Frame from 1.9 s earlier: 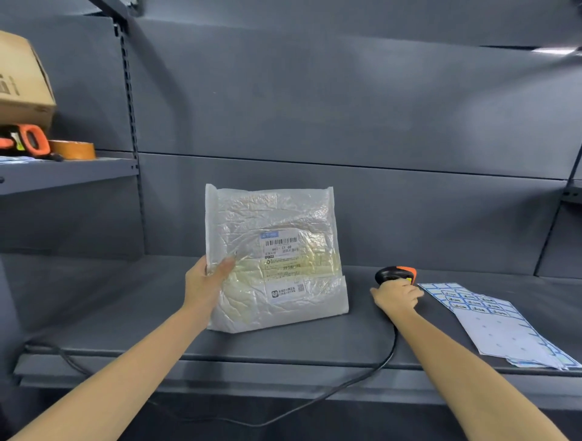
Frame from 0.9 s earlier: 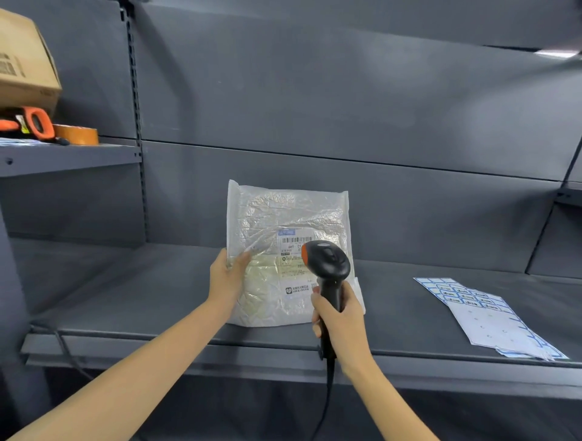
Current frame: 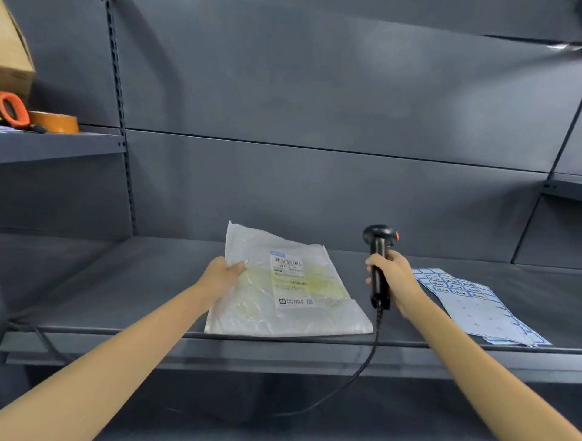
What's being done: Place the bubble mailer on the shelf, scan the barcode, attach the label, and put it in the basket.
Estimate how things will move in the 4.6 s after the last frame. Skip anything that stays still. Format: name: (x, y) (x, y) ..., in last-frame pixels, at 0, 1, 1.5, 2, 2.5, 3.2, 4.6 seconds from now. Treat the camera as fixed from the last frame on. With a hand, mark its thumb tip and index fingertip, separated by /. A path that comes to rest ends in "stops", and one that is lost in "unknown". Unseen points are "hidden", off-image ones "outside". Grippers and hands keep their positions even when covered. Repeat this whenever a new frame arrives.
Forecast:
black and orange barcode scanner: (379, 259) (369, 277) stops
partly used sheet of blue-bordered labels: (473, 306) (469, 305) (460, 280) (303, 292) (279, 292) (269, 289) (372, 270)
small blue-bordered sticker: hidden hidden hidden (314, 249) (299, 256) (311, 252) (300, 287)
small blue-bordered sticker: hidden hidden hidden (293, 251) (278, 257) (263, 259) (364, 253)
left hand: (244, 261)/(245, 271) (232, 269)/(237, 268) (239, 267)/(245, 264) (292, 250)/(299, 250) (278, 261)/(279, 254) (262, 263)/(262, 255) (258, 265)/(220, 265)
right hand: (366, 260)/(369, 259) (481, 310)/(490, 310) (464, 274)/(469, 268) (304, 277)/(307, 248) (296, 263)/(297, 247) (316, 254)/(313, 256) (386, 264)/(393, 254)

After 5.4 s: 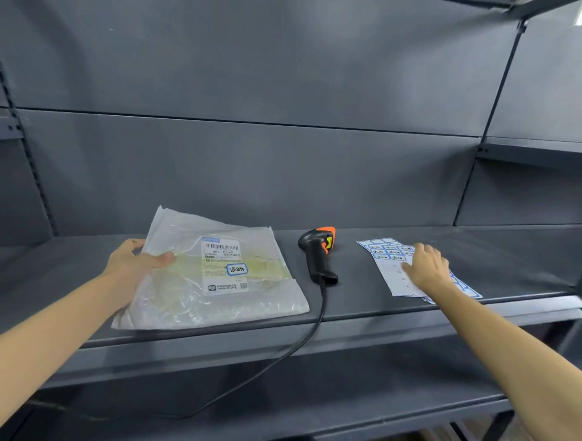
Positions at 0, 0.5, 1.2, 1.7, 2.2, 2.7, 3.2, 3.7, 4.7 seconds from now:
translucent mailer with yellowish contents: (216, 275) (271, 235) outside outside outside outside outside outside hidden
partly used sheet of blue-bordered labels: (400, 268) (406, 280) stops
small blue-bordered sticker: (236, 269) (295, 230) outside outside outside outside hidden hidden hidden
left hand: (178, 256)/(158, 245) (229, 216)/(209, 206) (512, 367)/(489, 348) outside outside outside outside outside (232, 251)/(227, 229)
right hand: (405, 262)/(418, 248) (424, 251)/(439, 231) outside outside outside outside outside outside (286, 236)/(295, 229)

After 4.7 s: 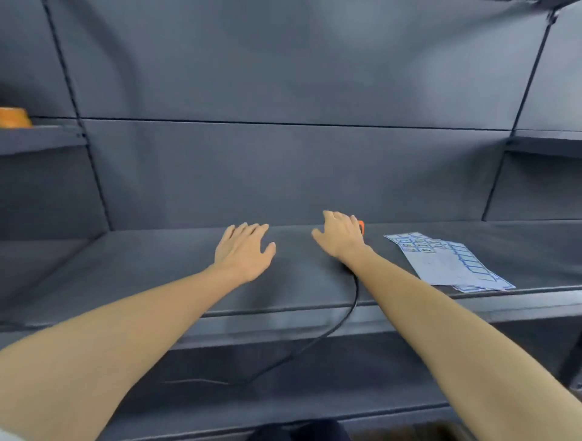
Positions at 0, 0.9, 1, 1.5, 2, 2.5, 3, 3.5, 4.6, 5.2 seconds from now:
white bubble mailer with yellow logo: hidden outside outside outside outside outside outside outside outside (148, 185)
left hand: (271, 240)/(265, 221) outside outside outside outside outside outside outside outside (100, 175)/(97, 167)
right hand: (319, 227)/(326, 221) outside outside outside outside outside outside outside (92, 242)/(96, 233) (251, 215)/(259, 202)

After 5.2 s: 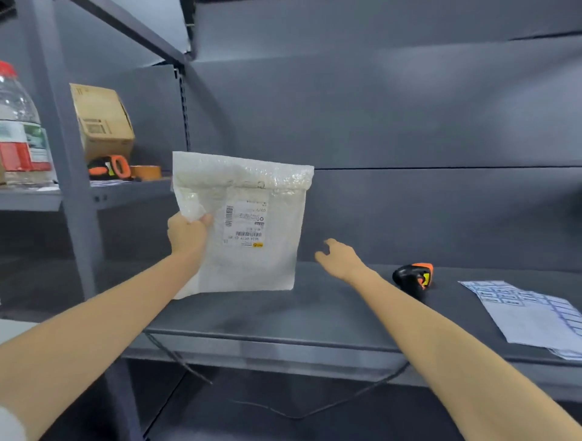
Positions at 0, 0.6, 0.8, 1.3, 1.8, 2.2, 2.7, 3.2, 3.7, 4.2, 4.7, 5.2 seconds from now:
white bubble mailer with yellow logo: (241, 225) (316, 217) (332, 216) (355, 214) (322, 242) (325, 244) (323, 245) (321, 245) (322, 247) (325, 246) (341, 283) (343, 293)
black and orange barcode scanner: (412, 281) (412, 281) (412, 281) (412, 281) (412, 281) (411, 277) (387, 279) (342, 288) (387, 289) (426, 278) (425, 282) (426, 286)
left hand: (208, 216)/(207, 210) (297, 234)/(292, 236) (307, 237)/(303, 242) (316, 231)/(295, 216) (289, 256)/(289, 257) (295, 259)/(296, 258) (294, 262)/(295, 261) (295, 263)/(296, 260) (294, 263)/(295, 260) (295, 264)/(297, 264) (305, 276)/(301, 282) (307, 291)/(296, 282)
right hand: (318, 252)/(326, 240) (343, 246)/(351, 250) (374, 233)/(388, 230) (362, 176)/(354, 160) (404, 236)/(412, 224) (395, 284)/(423, 283) (380, 280)/(389, 277) (331, 298)/(336, 293) (380, 290)/(386, 287) (422, 296)/(434, 290) (419, 296)/(436, 289) (459, 288)/(478, 289)

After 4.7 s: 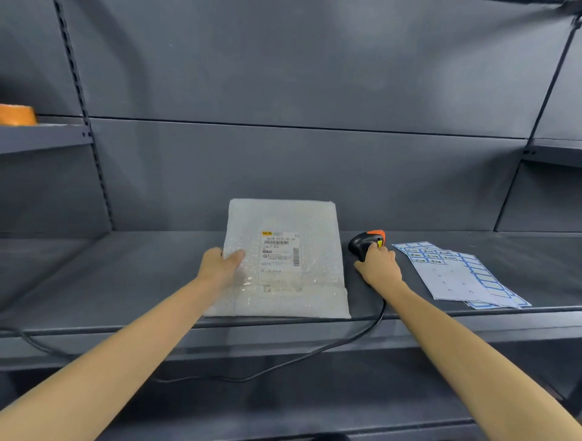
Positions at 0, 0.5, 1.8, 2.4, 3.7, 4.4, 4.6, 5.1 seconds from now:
white bubble mailer with yellow logo: (282, 260) (284, 270) (237, 280) (237, 280) (237, 280) (237, 280) (237, 280) (271, 269)
partly used sheet of blue-bordered labels: (447, 275) (447, 275) (303, 259) (284, 269) (194, 269) (224, 260) (256, 251) (394, 244)
small blue-bordered sticker: hidden hidden (296, 221) (287, 237) (294, 246) (278, 270) stops
left hand: (242, 250)/(238, 256) (245, 266)/(232, 256) (280, 224)/(286, 222) (268, 238)/(274, 233) (170, 244)/(173, 234) (197, 236)/(200, 224) (228, 226)/(233, 217) (236, 262)/(205, 260)
right hand: (358, 261)/(373, 254) (394, 252)/(409, 251) (312, 242)/(316, 229) (283, 242)/(282, 229) (290, 244)/(289, 248) (277, 221)/(272, 231) (266, 229)/(271, 233) (406, 234)/(413, 231)

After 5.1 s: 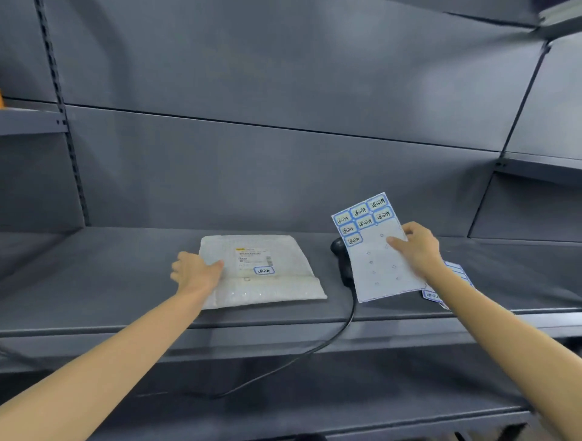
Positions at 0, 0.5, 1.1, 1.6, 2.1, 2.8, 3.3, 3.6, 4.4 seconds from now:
white bubble mailer with yellow logo: (257, 270) (282, 262) (307, 230) (445, 254) (560, 393) outside outside outside outside
partly used sheet of blue-bordered labels: (376, 247) (426, 283) (423, 282) (423, 282) (423, 282) (423, 282) hidden hidden hidden
small blue-bordered sticker: (264, 270) (266, 272) (285, 244) (429, 274) outside outside outside outside hidden
left hand: (220, 262)/(187, 258) (225, 267)/(212, 262) (238, 239)/(225, 230) (382, 259)/(370, 239) (505, 399)/(491, 368) outside outside outside outside
right hand: (389, 238)/(395, 235) (441, 277)/(461, 270) (436, 265)/(446, 257) (561, 303)/outside outside outside outside outside outside

